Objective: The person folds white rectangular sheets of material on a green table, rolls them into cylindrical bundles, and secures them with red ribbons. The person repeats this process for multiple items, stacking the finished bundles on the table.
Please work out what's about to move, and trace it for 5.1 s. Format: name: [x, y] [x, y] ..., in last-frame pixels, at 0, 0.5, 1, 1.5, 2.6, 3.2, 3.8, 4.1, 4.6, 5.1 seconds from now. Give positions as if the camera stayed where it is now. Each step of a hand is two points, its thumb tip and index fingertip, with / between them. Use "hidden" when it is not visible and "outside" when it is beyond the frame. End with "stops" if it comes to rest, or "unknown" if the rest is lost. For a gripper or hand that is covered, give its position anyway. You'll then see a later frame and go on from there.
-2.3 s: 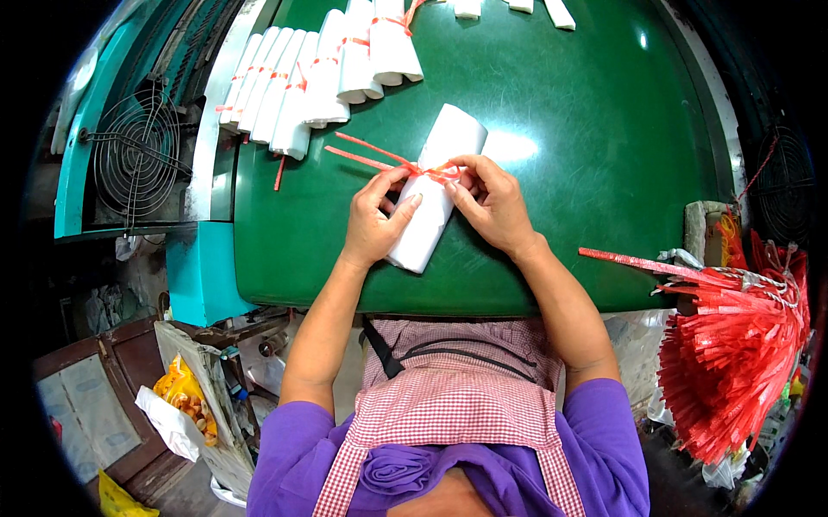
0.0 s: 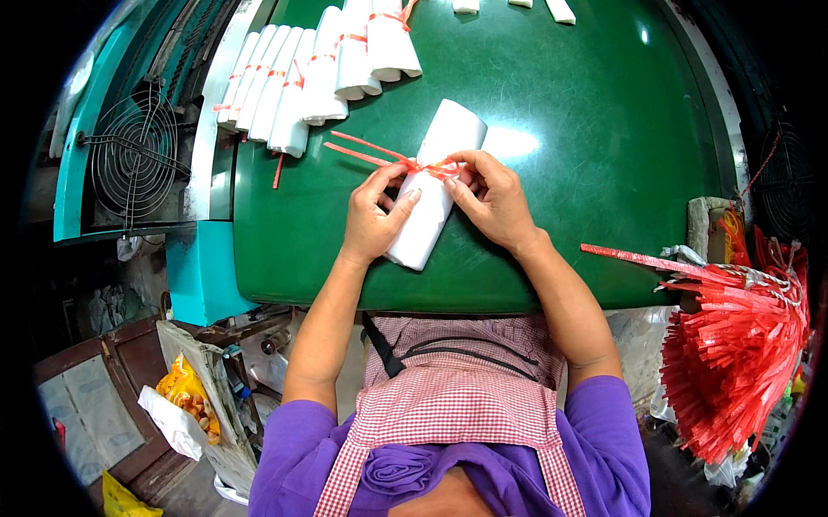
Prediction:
right hand: [449, 185]/[453, 164] [450, 184]/[453, 162] [452, 182]/[453, 160] [451, 185]/[454, 163] [449, 183]/[454, 163] [450, 183]/[454, 163] [449, 186]/[454, 164] [449, 189]/[452, 167] [450, 186]/[453, 164] [456, 172]/[477, 128]

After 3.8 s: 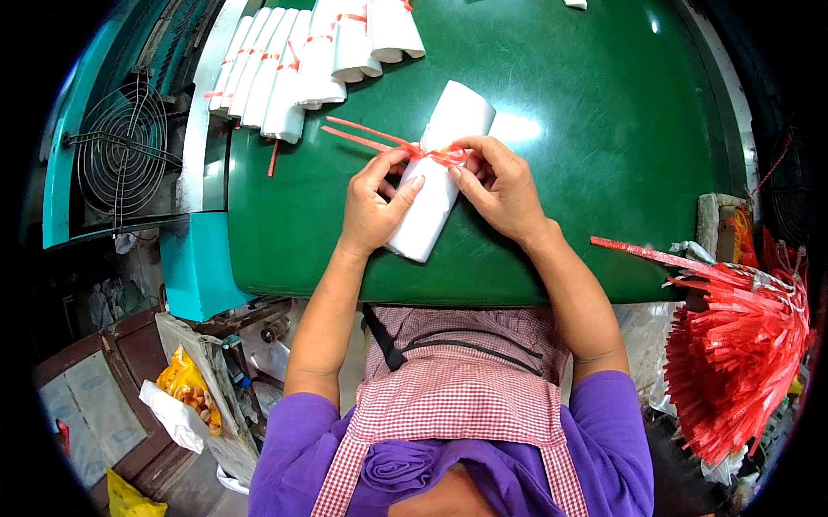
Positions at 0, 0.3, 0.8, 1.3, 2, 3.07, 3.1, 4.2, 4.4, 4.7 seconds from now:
rolled bundle of white plastic bags: [439, 169] [438, 171] [438, 170] [432, 162] [376, 15] [391, 39] stops
red plastic ribbon: [430, 154] [428, 155] [428, 156] [420, 154] [387, 21] [393, 25] stops
stack of white plastic bags: hidden hidden hidden outside outside [507, 10] [507, 12] [491, 162] [489, 149] [487, 181]
left hand: [418, 182]/[412, 152] [420, 184]/[413, 153] [424, 188]/[413, 150] [418, 177]/[408, 139] [417, 80]/[417, 61] [435, 142]/[435, 109] [434, 150]/[434, 117] [406, 296]/[432, 251] [391, 293]/[420, 252] [374, 292]/[398, 280]
right hand: [454, 173]/[460, 151] [454, 177]/[458, 153] [455, 173]/[459, 150] [462, 158]/[485, 113] [434, 37]/[424, 22] [534, 74]/[537, 58] [529, 77]/[531, 62] [454, 193]/[453, 145] [456, 173]/[459, 124] [520, 313]/[506, 262]

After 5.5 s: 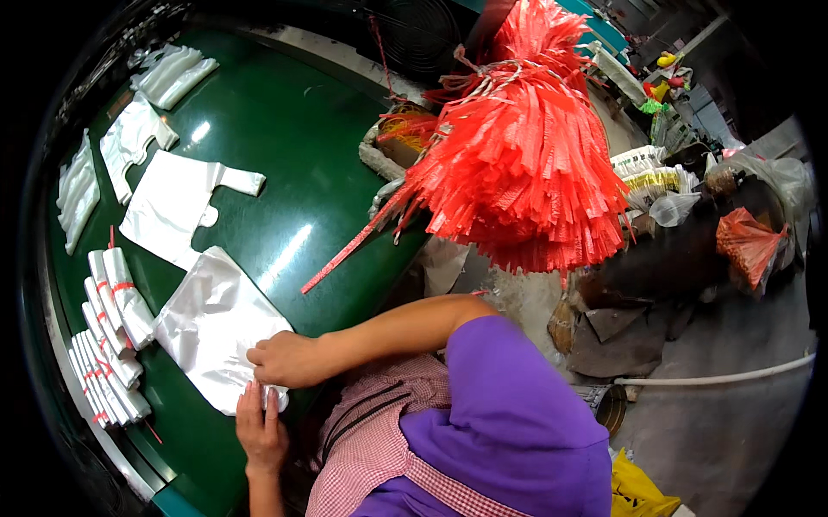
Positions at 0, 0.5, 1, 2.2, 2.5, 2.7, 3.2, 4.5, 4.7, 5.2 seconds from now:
stack of white plastic bags: [222, 330] [200, 337] [221, 382] [252, 377] [272, 398] [253, 424] [243, 426] [245, 410] [231, 400] [205, 386]
red plastic ribbon: [343, 255] [343, 255] [343, 255] [343, 255] [341, 233] [325, 217] [313, 199] [211, 367] [277, 394] [209, 363]
left hand: [260, 405]/[257, 384] [238, 370]/[224, 352] [267, 404]/[264, 389] [266, 385]/[248, 363] [294, 406]/[282, 392] [268, 427]/[263, 411] [251, 425]/[251, 397] [249, 379]/[248, 381] [276, 395]/[267, 397] [184, 381]/[182, 379]
right hand: [270, 376]/[263, 365] [273, 374]/[240, 337] [279, 333]/[264, 324] [274, 338]/[268, 322] [356, 231]/[351, 231] [277, 260]/[275, 267] [309, 206]/[301, 216] [249, 373]/[251, 379] [255, 383]/[249, 381] [244, 350]/[216, 333]

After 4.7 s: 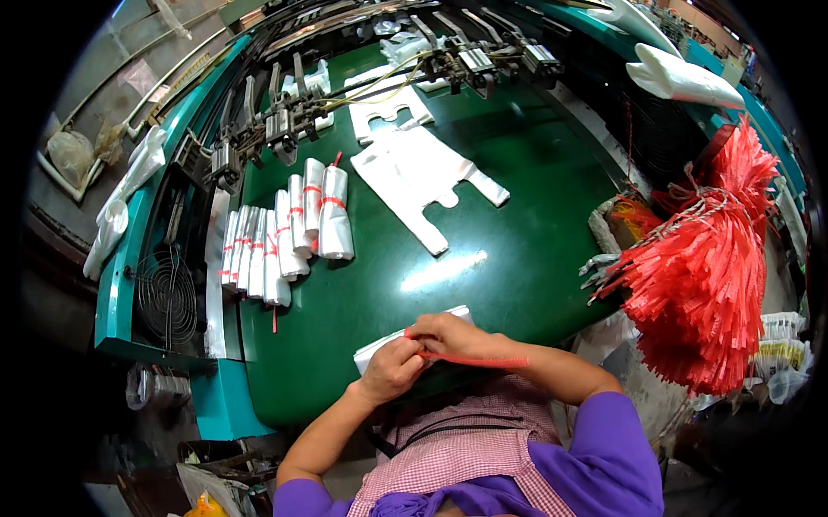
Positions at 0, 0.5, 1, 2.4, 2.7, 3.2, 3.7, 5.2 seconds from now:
stack of white plastic bags: [411, 339] [385, 315] [334, 190] [354, 193] stops
red plastic ribbon: [446, 358] [400, 302] [343, 186] [356, 183] stops
stack of white plastic bags: [417, 169] [417, 169] [421, 175] [441, 278] [441, 289] [435, 263] [438, 254] [455, 315]
left hand: [424, 360]/[417, 357] [343, 300]/[341, 296] [354, 232]/[361, 218] [438, 310]/[439, 300] [433, 344]/[440, 327] [436, 289]/[431, 282] [431, 295]/[437, 278] [450, 323]/[448, 295]
right hand: [414, 341]/[408, 336] [421, 311]/[406, 284] [443, 211]/[447, 207] [509, 328]/[491, 318] [461, 340]/[463, 333] [461, 315]/[453, 278] [477, 341]/[469, 314] [530, 277]/[530, 276]

